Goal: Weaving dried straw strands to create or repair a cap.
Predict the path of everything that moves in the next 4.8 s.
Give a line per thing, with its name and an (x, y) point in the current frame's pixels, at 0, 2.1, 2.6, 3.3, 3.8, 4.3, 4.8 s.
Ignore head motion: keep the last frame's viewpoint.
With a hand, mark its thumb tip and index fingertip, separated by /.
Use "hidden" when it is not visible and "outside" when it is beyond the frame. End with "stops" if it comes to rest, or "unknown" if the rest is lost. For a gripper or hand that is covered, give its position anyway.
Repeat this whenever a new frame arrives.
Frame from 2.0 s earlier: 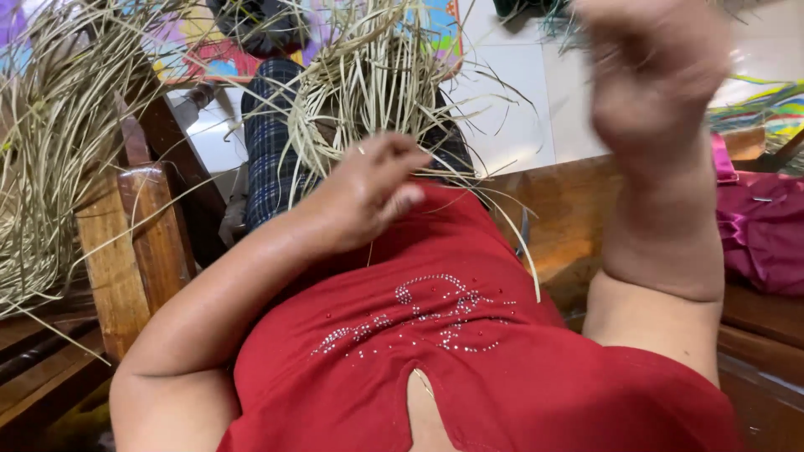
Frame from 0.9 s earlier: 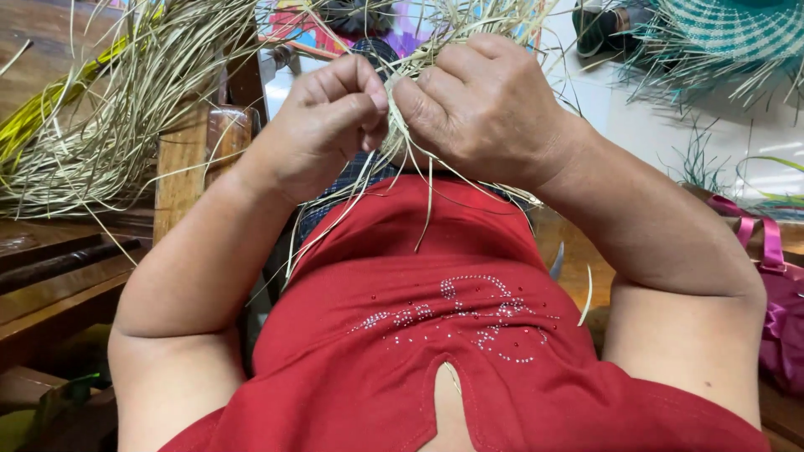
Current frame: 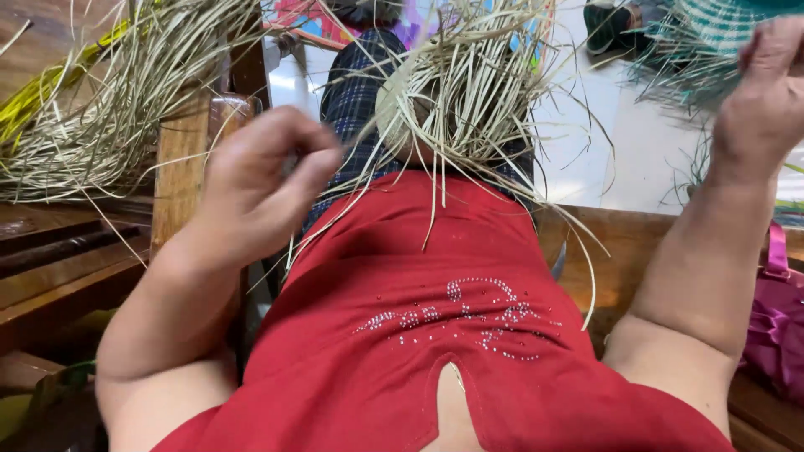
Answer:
partly woven straw cap: (446, 98) (496, 110) (447, 98) (453, 91) (450, 94) stops
left hand: (332, 151)/(328, 154) (333, 84)/(338, 97) (372, 107)/(382, 117) (404, 93)/(402, 108) (398, 91)/(393, 107) (404, 92)/(387, 110) (405, 91)/(400, 104)
right hand: (782, 28)/(750, 44) (799, 199)/(793, 196) (418, 134)/(439, 128) (437, 132)/(437, 141) (430, 118)/(442, 111) (428, 121)/(432, 122) (420, 97)/(415, 109)

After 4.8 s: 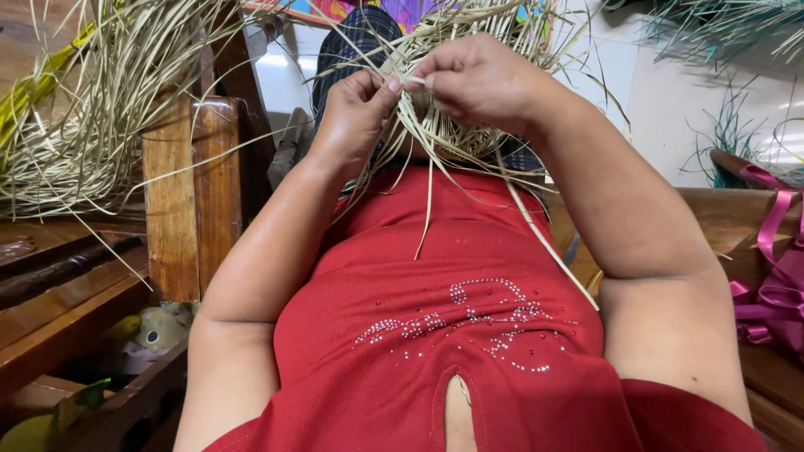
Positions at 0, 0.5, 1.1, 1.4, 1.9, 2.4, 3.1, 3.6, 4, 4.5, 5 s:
partly woven straw cap: (446, 82) (455, 86) (451, 84) (451, 76) (456, 81) (452, 82) (449, 82) (462, 76) (454, 80) stops
left hand: (400, 79)/(395, 94) (399, 75)/(394, 84) (401, 73)/(389, 82) (402, 69)/(392, 78) (400, 72)/(394, 82) (403, 73)/(398, 81) (405, 73)/(396, 75) (406, 78)/(394, 80) (404, 76)/(392, 73) (405, 68)/(394, 78) (388, 42)/(382, 82)
right hand: (416, 87)/(411, 101) (406, 22)/(412, 33) (396, 59)/(398, 62) (416, 91)/(425, 101) (426, 86)/(432, 84) (430, 83)/(436, 74) unknown

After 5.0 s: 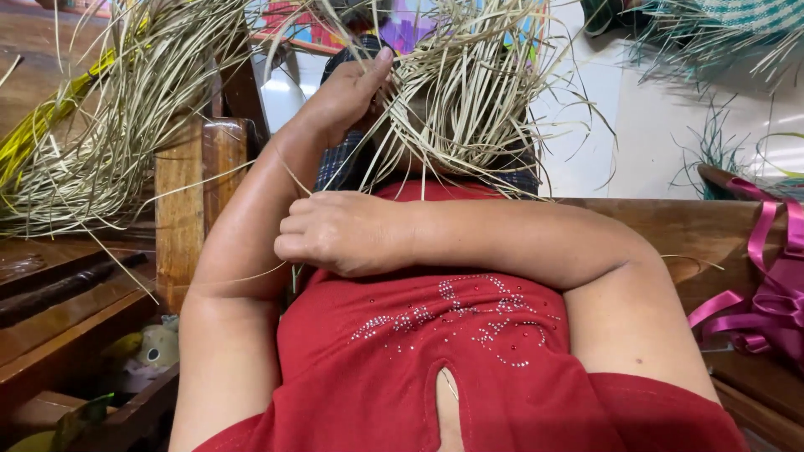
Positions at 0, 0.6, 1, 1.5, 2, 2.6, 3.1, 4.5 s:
partly woven straw cap: (450, 98) (444, 100) (440, 92) (432, 94) (428, 93) (432, 100) (429, 100) (423, 89)
left hand: (390, 55)/(383, 93) (391, 109)/(381, 120) (380, 116)/(376, 122) (380, 104)/(374, 117) (383, 103)/(382, 121) (380, 108)/(377, 123) (383, 104)/(373, 123) (386, 107)/(396, 107)
right hand: (301, 257)/(304, 252) (304, 259)/(302, 256) (325, 180)/(298, 180) (412, 119)/(409, 116) (415, 103)/(411, 105) (371, 95)/(375, 103) (380, 87)/(380, 92) (388, 130)/(399, 131)

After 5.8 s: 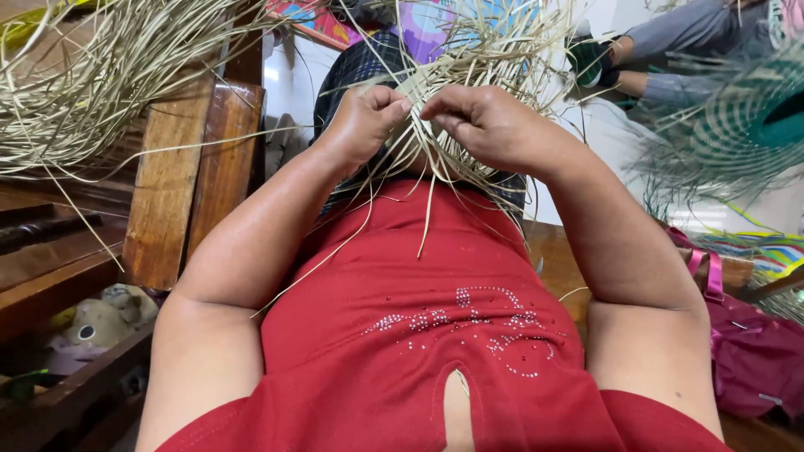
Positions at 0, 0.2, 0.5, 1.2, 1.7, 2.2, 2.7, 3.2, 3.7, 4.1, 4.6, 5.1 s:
right hand: (440, 122)/(423, 120) (445, 111)/(438, 116) (447, 113)/(456, 119) (464, 117)/(451, 96) (426, 132)/(435, 133) (429, 106)/(429, 120) (421, 81)/(412, 87) (414, 89)/(417, 88) (426, 126)/(431, 138) (429, 135)/(435, 144) (438, 117)/(441, 122) (435, 115)/(439, 124)

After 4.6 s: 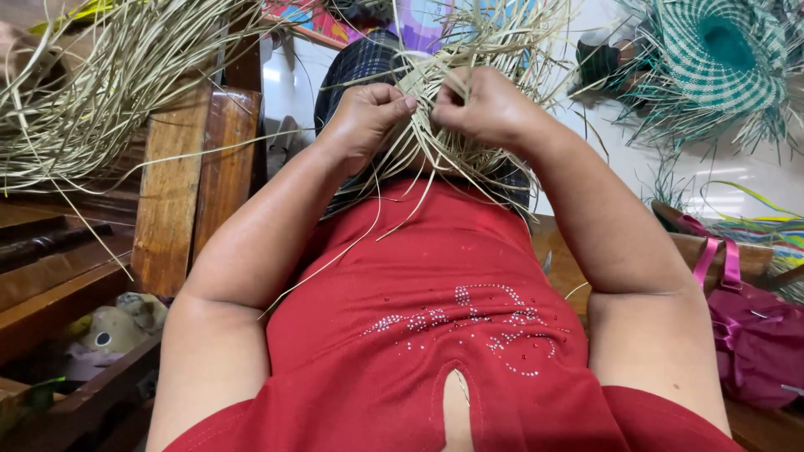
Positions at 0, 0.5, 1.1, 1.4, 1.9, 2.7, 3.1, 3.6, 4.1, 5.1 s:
partly woven straw cap: (459, 100) (462, 99) (461, 103) (460, 100) (467, 101) (476, 102) (477, 99) (478, 99) (475, 100) (490, 109)
left hand: (416, 99)/(406, 108) (417, 98)/(411, 105) (416, 99)/(405, 107) (418, 100)/(405, 106) (413, 100)/(405, 105) (425, 90)/(410, 100) (425, 92)/(415, 99) (428, 93)/(422, 96) (426, 90)/(417, 85) (427, 84)/(418, 86)
right hand: (436, 113)/(440, 118) (434, 111)/(438, 120) (418, 59)/(410, 52) (419, 83)/(432, 94) (429, 104)/(434, 109) (437, 112)/(447, 119) (438, 105)/(440, 112) (446, 84)/(435, 83) (437, 77)/(430, 83) (474, 71)/(480, 80)

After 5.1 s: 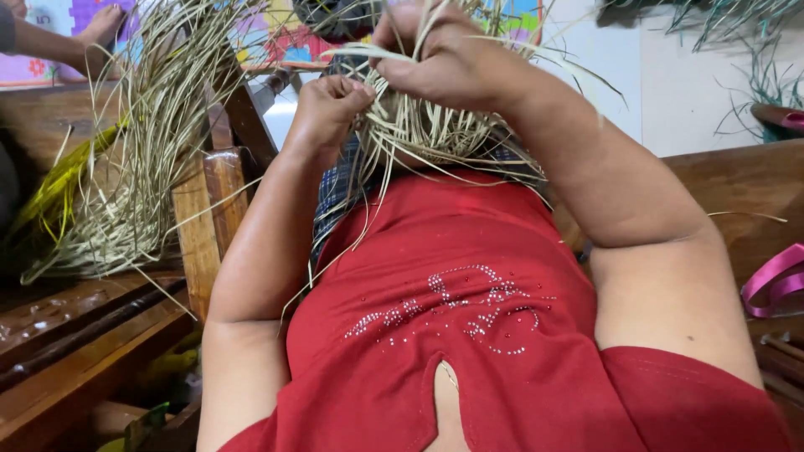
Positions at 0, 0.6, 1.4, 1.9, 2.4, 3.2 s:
partly woven straw cap: (427, 98) (429, 96) (426, 92) (423, 90) (408, 100) (400, 93)
right hand: (379, 74)/(389, 80) (391, 106)/(390, 97) (353, 64)/(352, 63) unknown

